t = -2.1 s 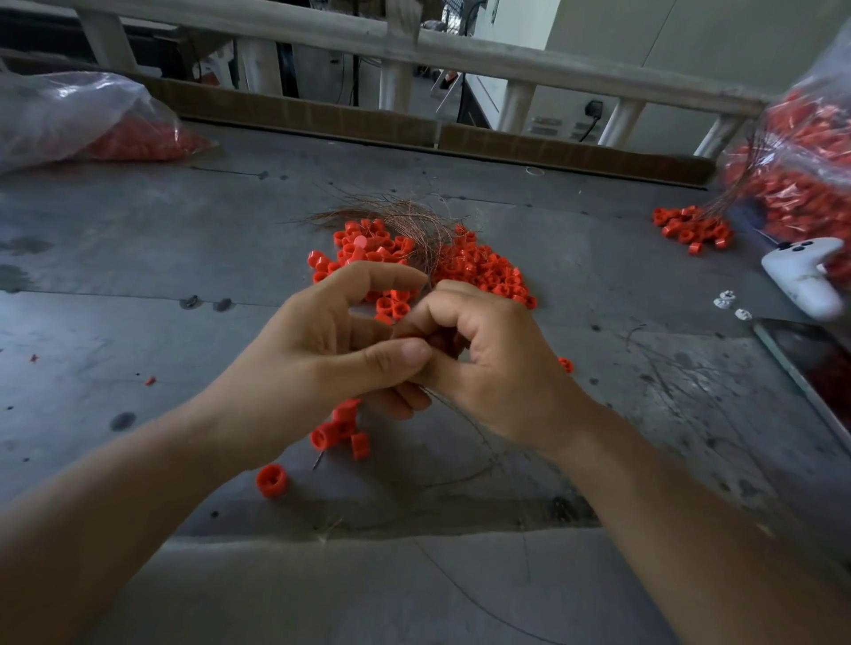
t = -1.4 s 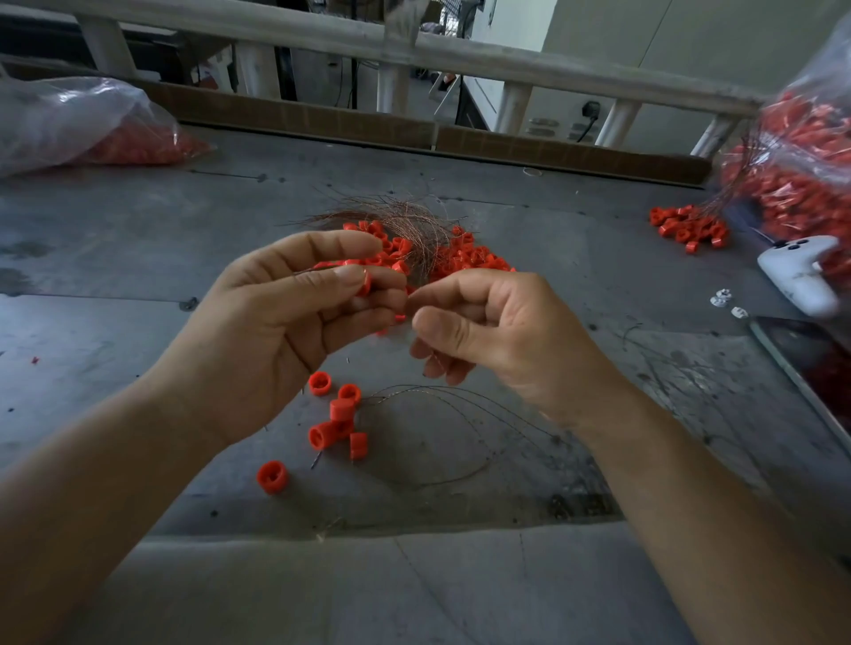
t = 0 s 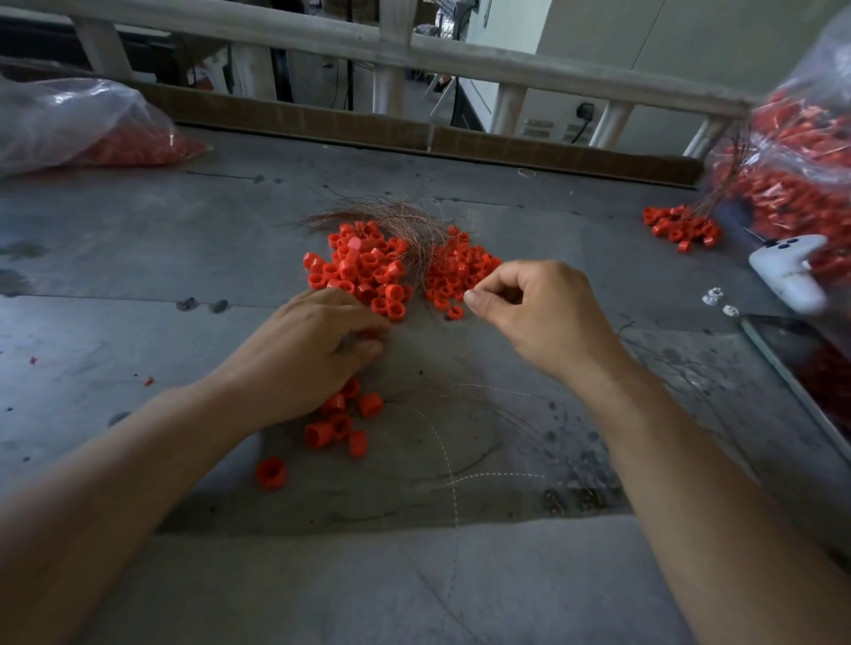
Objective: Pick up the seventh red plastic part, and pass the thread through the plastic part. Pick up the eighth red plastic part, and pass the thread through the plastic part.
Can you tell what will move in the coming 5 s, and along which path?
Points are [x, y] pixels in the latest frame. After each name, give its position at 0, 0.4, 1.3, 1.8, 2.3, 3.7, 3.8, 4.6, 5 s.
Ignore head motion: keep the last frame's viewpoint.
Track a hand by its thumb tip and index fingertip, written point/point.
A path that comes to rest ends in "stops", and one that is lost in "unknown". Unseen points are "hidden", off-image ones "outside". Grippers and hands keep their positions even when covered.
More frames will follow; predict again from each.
red plastic cap: hidden [351, 323] [374, 326] [376, 330] [367, 309] [365, 301] [367, 302] [370, 291] [383, 295]
thin wire thread: hidden hidden hidden [425, 282] [444, 278] [424, 292] [424, 289] [417, 295] [415, 298]
left hand: [378, 337]/[392, 318] [367, 324]/[377, 304] [388, 338]/[399, 323] [390, 341]/[401, 324] [386, 329]/[373, 223] [376, 333]/[385, 292] [377, 337]/[388, 292] [363, 311]/[391, 279] [381, 334]/[408, 291]
right hand: [462, 288]/[468, 303] [453, 299]/[460, 315] [424, 283]/[433, 259] [418, 280]/[413, 251] [443, 281]/[436, 263] [426, 289]/[422, 287] [428, 286]/[422, 278] [424, 294]/[417, 295] [414, 300]/[413, 299]

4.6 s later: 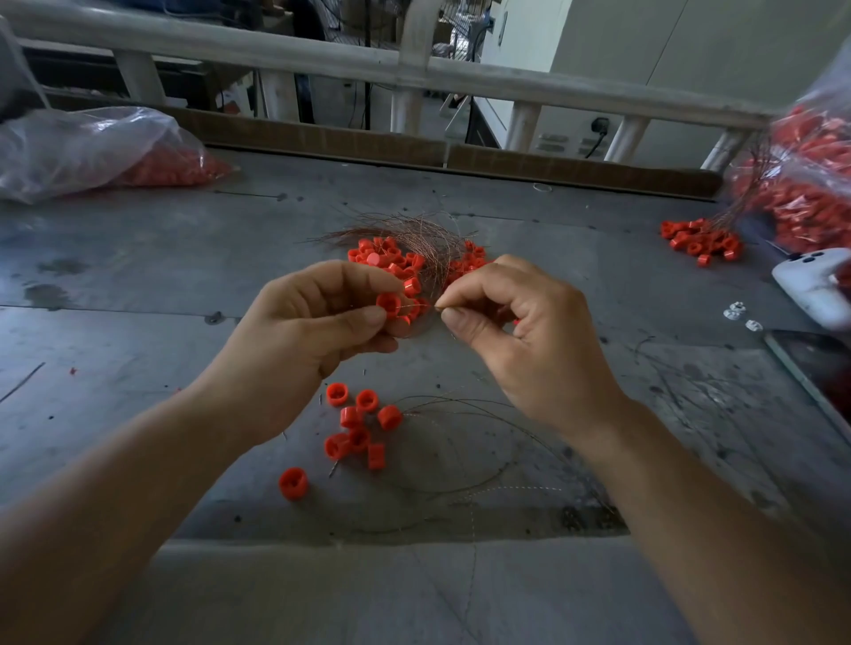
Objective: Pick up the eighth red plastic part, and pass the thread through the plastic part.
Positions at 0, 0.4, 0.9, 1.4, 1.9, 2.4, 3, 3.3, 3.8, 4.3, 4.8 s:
red plastic cap: [388, 305] [401, 309] [409, 310] [404, 311] [412, 316] [404, 308] [418, 330] stops
small red plastic insert: hidden hidden hidden hidden hidden [470, 326] [470, 326] [478, 323] [477, 308] [422, 327] [421, 332]
thin wire thread: [433, 309] [431, 312] [434, 319] [432, 320] [431, 329] [462, 359] [467, 366] [465, 365] [463, 363] [455, 389] hidden
left hand: [381, 324]/[408, 294] [399, 346]/[425, 305] [385, 336]/[427, 291] [384, 332]/[424, 293] [393, 340]/[430, 307] [391, 333]/[422, 306] [407, 351]/[434, 327] [407, 353]/[434, 328] [401, 346]/[434, 328] [403, 346]/[428, 319] [409, 350]/[426, 322]
right hand: [440, 307]/[433, 309] [431, 314]/[430, 313] [428, 324]/[430, 327] [426, 325]/[428, 325] [411, 340]/[446, 305] [490, 278]/[494, 287] [470, 318]/[462, 303] [470, 323]/[473, 316] [454, 331]/[457, 292] [410, 349]/[414, 312] [408, 351]/[406, 317]

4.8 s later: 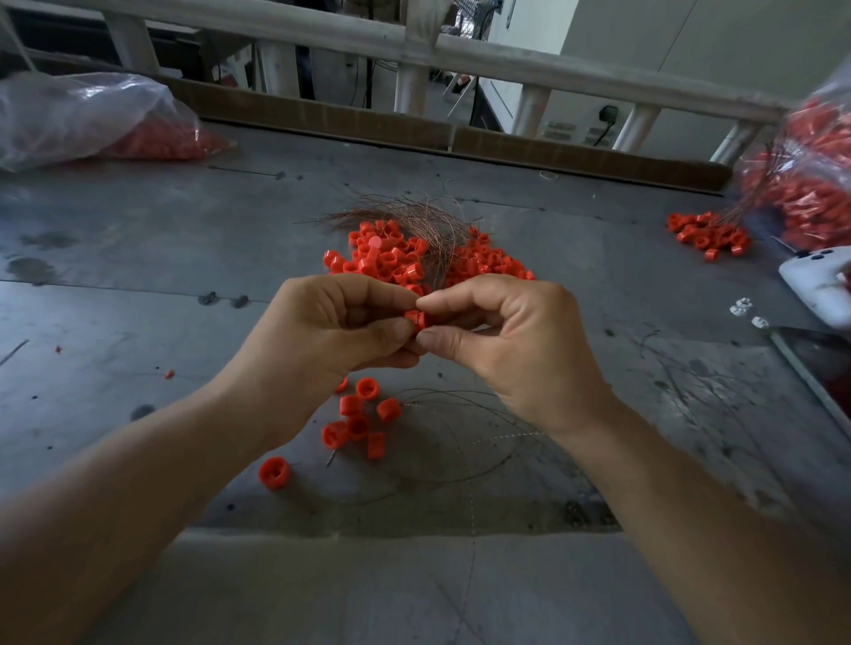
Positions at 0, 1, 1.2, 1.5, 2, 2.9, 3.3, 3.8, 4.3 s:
red plastic cap: [415, 319] [419, 325] [419, 325] [424, 329] [433, 338] [398, 301] [380, 282] [344, 246] hidden
thin wire thread: hidden hidden hidden [466, 389] [474, 405] [482, 416] [422, 326] [442, 315] [438, 338]
left hand: [410, 338]/[429, 310] [414, 345]/[445, 324] [413, 347]/[444, 327] [412, 349]/[449, 325] [456, 377]/[451, 280] [442, 343]/[459, 288] [367, 271]/[418, 242] [353, 266]/[374, 245] [338, 246]/[362, 249]
right hand: [409, 339]/[407, 304] [413, 336]/[415, 305] [411, 337]/[416, 305] [408, 344]/[408, 284] [405, 344]/[403, 328] [388, 362]/[385, 307] [404, 348]/[405, 329] [432, 325]/[450, 308] [434, 348]/[433, 336]

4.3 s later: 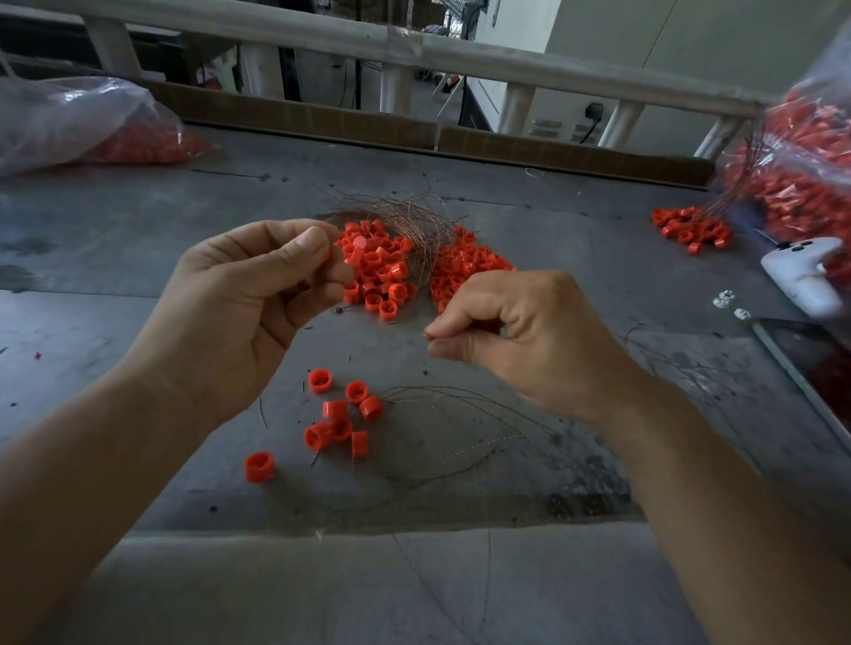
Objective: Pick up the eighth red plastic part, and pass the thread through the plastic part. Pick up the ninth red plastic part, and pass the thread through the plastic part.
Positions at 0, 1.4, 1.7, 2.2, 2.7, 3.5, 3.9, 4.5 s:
red plastic cap: hidden [339, 300] [335, 305] [352, 314] [353, 318] [399, 342] [401, 352] [393, 341]
thin wire thread: [425, 336] [431, 374] [431, 374] hidden hidden hidden hidden hidden
thin wire thread: hidden hidden hidden hidden hidden [408, 303] [395, 314] [423, 284]
left hand: [321, 246]/[345, 249] [349, 306]/[357, 295] [344, 307]/[356, 293] [363, 316]/[375, 303] [368, 321]/[380, 306] [411, 357]/[437, 320] [416, 370]/[430, 345] [407, 359]/[434, 320]
right hand: [421, 347]/[420, 334] [444, 332]/[459, 341] [440, 333]/[452, 340] [401, 332]/[406, 317] [401, 313]/[407, 284] [408, 299]/[388, 269] [396, 316]/[384, 305] [425, 283]/[420, 283]

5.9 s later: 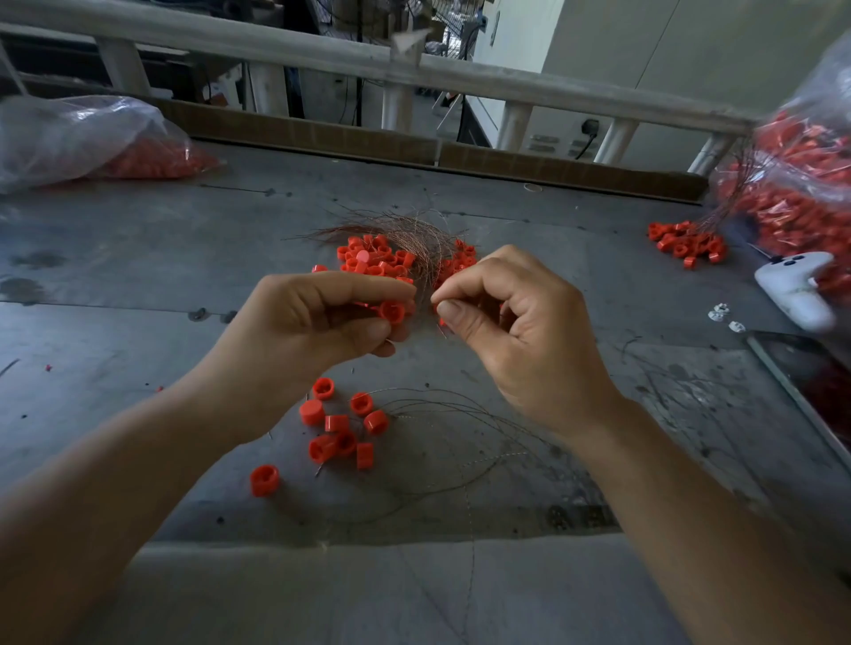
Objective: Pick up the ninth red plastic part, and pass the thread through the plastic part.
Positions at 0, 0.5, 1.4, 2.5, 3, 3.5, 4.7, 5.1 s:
red plastic cap: [392, 313] [394, 311] [403, 317] [404, 316] [415, 330] [415, 330] [408, 329] [403, 326]
thin wire thread: [432, 305] [432, 305] [428, 317] [434, 320] [459, 371] [458, 376] stops
left hand: [386, 336]/[413, 291] [392, 335]/[416, 300] [393, 338]/[432, 290] [388, 346]/[426, 308] [401, 355]/[433, 329] [400, 353]/[431, 325] [396, 348]/[423, 328] [398, 345]/[430, 320]
right hand: [434, 299]/[428, 299] [435, 298]/[428, 302] [429, 316]/[425, 322] [424, 325]/[458, 297] [448, 301]/[471, 292] [468, 309]/[449, 282] [424, 310]/[427, 287] [415, 329]/[412, 291]

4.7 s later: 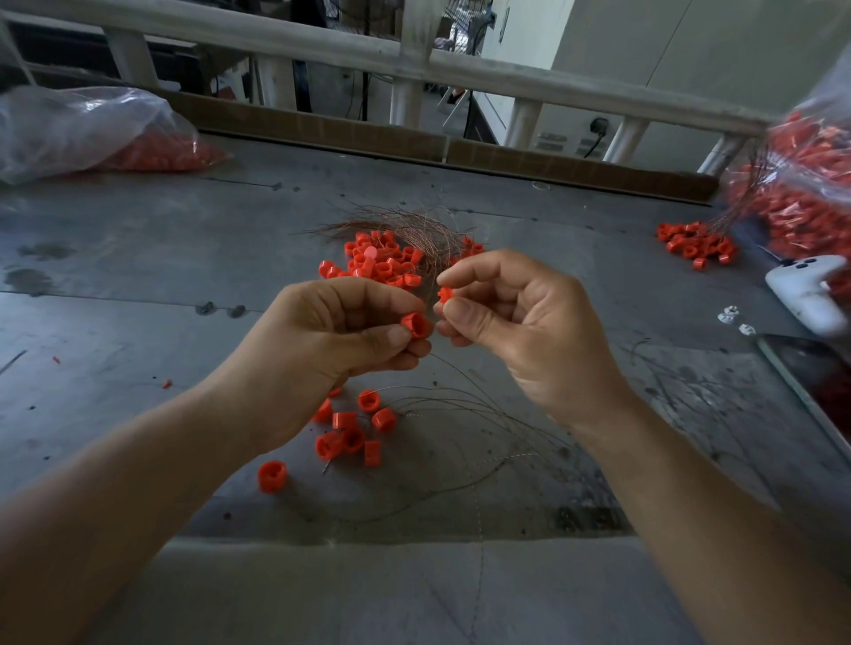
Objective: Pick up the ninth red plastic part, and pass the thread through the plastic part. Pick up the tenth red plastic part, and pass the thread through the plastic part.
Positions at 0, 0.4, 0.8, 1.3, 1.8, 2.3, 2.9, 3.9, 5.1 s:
red plastic cap: [416, 326] [411, 323] [409, 322] [409, 325] [415, 333] [421, 347] [426, 344] [375, 304] [351, 402]
small red plastic insert: [445, 295] [435, 308] [421, 321] [419, 324] hidden hidden hidden hidden hidden
thin wire thread: [465, 375] [462, 377] [458, 376] [455, 381] [453, 397] [448, 409] [450, 424] [427, 329] [452, 411]
left hand: [404, 345]/[431, 325] [406, 342]/[438, 317] [403, 343]/[436, 313] [403, 343]/[422, 312] [406, 352]/[429, 338] [408, 366]/[440, 326] [442, 372]/[448, 278] [386, 305]/[393, 292] [332, 313]/[359, 260]
right hand: [432, 307]/[436, 284] [423, 327]/[421, 288] [413, 334]/[407, 304] [408, 338]/[407, 309] [410, 340]/[416, 316] [402, 361]/[388, 292] [405, 351]/[406, 349] [419, 332]/[425, 335] [421, 360]/[433, 368]

